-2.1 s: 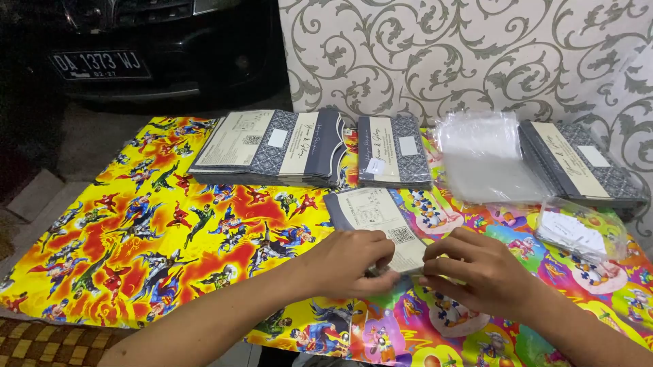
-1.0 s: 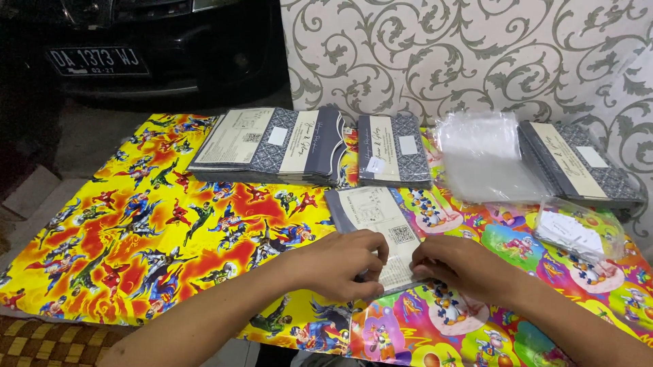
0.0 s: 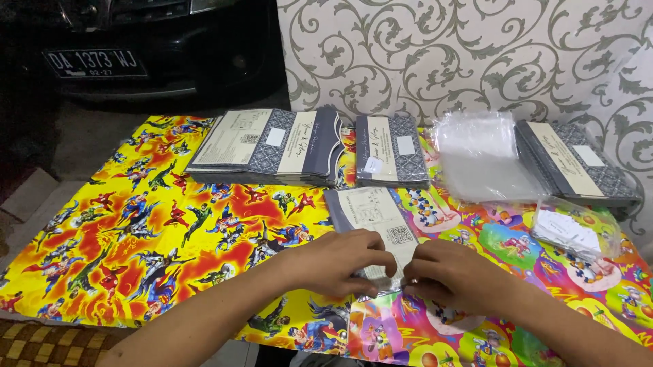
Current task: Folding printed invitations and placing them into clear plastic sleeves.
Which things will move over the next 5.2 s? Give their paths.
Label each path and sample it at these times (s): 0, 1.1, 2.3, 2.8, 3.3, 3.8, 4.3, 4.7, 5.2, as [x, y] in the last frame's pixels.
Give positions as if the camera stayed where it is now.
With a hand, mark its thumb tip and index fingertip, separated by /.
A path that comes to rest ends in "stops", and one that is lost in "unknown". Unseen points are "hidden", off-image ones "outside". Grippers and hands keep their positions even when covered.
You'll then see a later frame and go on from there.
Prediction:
invitation in clear plastic sleeve: [377, 234] [379, 235] [377, 234] [377, 235] [377, 231] [447, 154] [419, 166] [407, 164] [397, 155]
left hand: [375, 294]/[389, 276] [374, 296]/[387, 281] [371, 300]/[355, 283] [373, 304]/[371, 280] [390, 275]/[378, 266] [366, 205]/[345, 163] [377, 232]/[378, 201] [379, 228]/[391, 196] [380, 229]/[382, 215]
right hand: [406, 290]/[411, 284] [435, 274]/[432, 276] [413, 288]/[415, 283] [408, 291]/[411, 284] [412, 278]/[410, 277] [500, 188]/[524, 176] [426, 224]/[422, 187] [424, 215]/[418, 205] [428, 212]/[429, 189]

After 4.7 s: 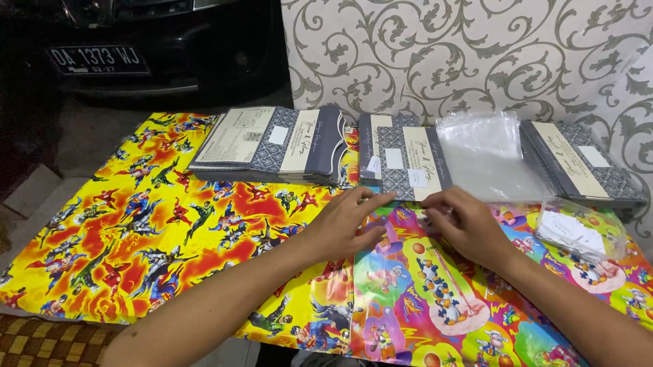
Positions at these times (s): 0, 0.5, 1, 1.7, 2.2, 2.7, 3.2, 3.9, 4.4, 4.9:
invitation in clear plastic sleeve: [411, 163] [401, 154] [399, 152] [395, 149] stops
navy and cream invitation card: [271, 139] [271, 139] [271, 139] [271, 139] [271, 139] [271, 139] [271, 139] [272, 138] [272, 139] [261, 79]
left hand: [382, 227]/[395, 195] [383, 229]/[385, 214] [383, 225]/[381, 192] [382, 218]/[371, 188] [382, 217]/[369, 186] [377, 211]/[366, 181] [379, 213]/[367, 180] [324, 184]/[315, 156] [308, 166]/[311, 155] [169, 99]/[144, 89]
right hand: [428, 215]/[421, 204] [432, 211]/[432, 189] [424, 219]/[422, 189] [423, 216]/[423, 189] [426, 218]/[425, 185] [424, 218]/[424, 186] [423, 222]/[420, 188] [423, 228]/[416, 205] [423, 227]/[415, 205] [422, 225]/[415, 199]

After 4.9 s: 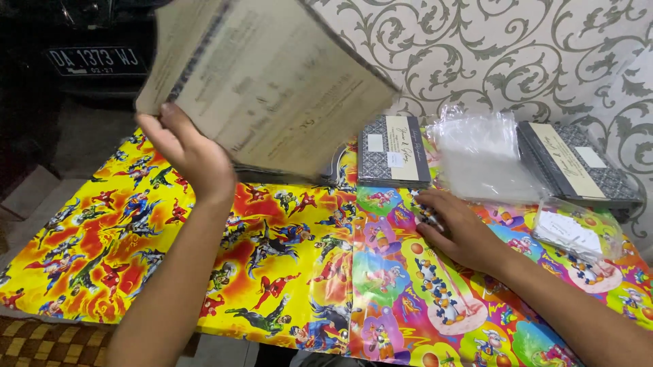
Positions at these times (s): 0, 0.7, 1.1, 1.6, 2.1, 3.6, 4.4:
navy and cream invitation card: [260, 82] [387, 242] [397, 255] [404, 223] [395, 219] [403, 228] [402, 228]
left hand: [169, 101]/[144, 91] [326, 179]/[319, 158] [352, 203]/[341, 163] [343, 203]/[366, 217] [365, 217]/[365, 191] [391, 267]/[384, 234] [388, 266]/[383, 233]
right hand: [421, 226]/[414, 200] [427, 242]/[436, 180] [434, 254]/[420, 232] [445, 242]/[438, 224] [436, 240]/[450, 177] [404, 267]/[407, 261] [459, 266]/[479, 268]

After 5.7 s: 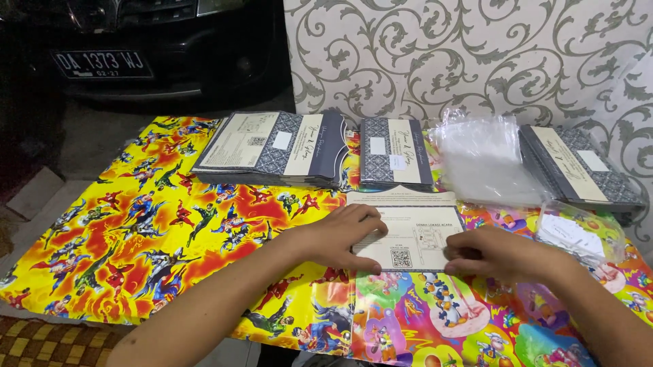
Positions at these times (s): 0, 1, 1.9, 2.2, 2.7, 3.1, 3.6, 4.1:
navy and cream invitation card: [405, 231] [405, 232] [405, 231] [405, 231] [407, 232] [409, 233] [415, 250] [419, 258]
left hand: [377, 270]/[385, 236] [367, 270]/[383, 237] [393, 268]/[384, 235] [391, 269]/[383, 235] [365, 270]/[382, 236] [355, 270]/[381, 234] [358, 287]/[385, 254] [374, 278]/[392, 215]
right hand: [445, 270]/[473, 269] [442, 270]/[467, 273] [402, 271]/[427, 276] [410, 270]/[439, 277] [461, 270]/[491, 276] [488, 270]/[517, 276] [437, 249]/[434, 212] [430, 254]/[418, 221]

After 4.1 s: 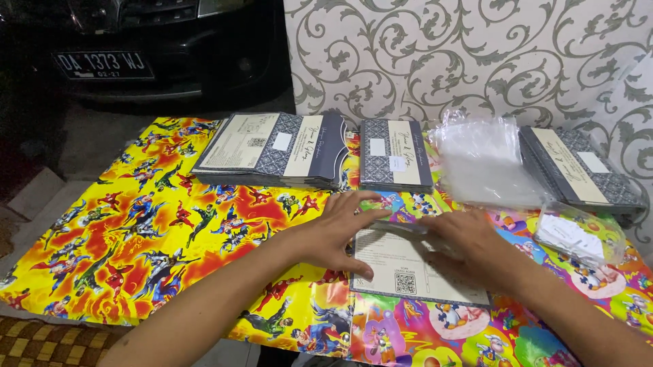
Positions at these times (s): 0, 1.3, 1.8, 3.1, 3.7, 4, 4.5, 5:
left hand: [373, 279]/[391, 216] [397, 256]/[392, 226] stops
right hand: [430, 255]/[417, 222] [422, 237]/[423, 232] [447, 235]/[457, 241] [411, 242]/[407, 233] [446, 228]/[454, 233] [414, 242]/[412, 228] [432, 234]/[430, 225] [419, 242]/[416, 232]

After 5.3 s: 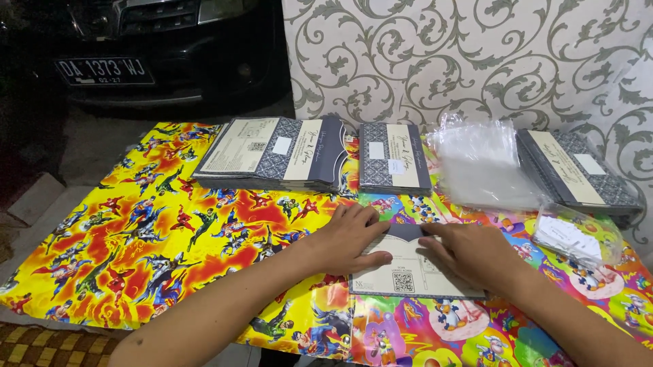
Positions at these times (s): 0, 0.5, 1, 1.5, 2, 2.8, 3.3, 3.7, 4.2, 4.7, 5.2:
navy and cream invitation card: [416, 261] [415, 261] [416, 259] [415, 262] [415, 259] [401, 242] [435, 297] [466, 248] [427, 280] stops
left hand: [393, 257]/[390, 227] [394, 257]/[391, 228] [393, 258]/[391, 228] [394, 257]/[394, 227] [385, 253]/[370, 233] [355, 214]/[354, 207] [387, 244]/[385, 237] [366, 199]/[378, 187] [392, 268]/[393, 240] stops
right hand: [427, 238]/[423, 229] [412, 242]/[409, 230] [442, 227]/[450, 233] [407, 236]/[400, 232] [463, 222]/[479, 245] [466, 202]/[467, 208] [449, 251]/[419, 235] [462, 205]/[453, 198] [412, 243]/[403, 240] [459, 252]/[455, 256] [436, 260]/[430, 254]

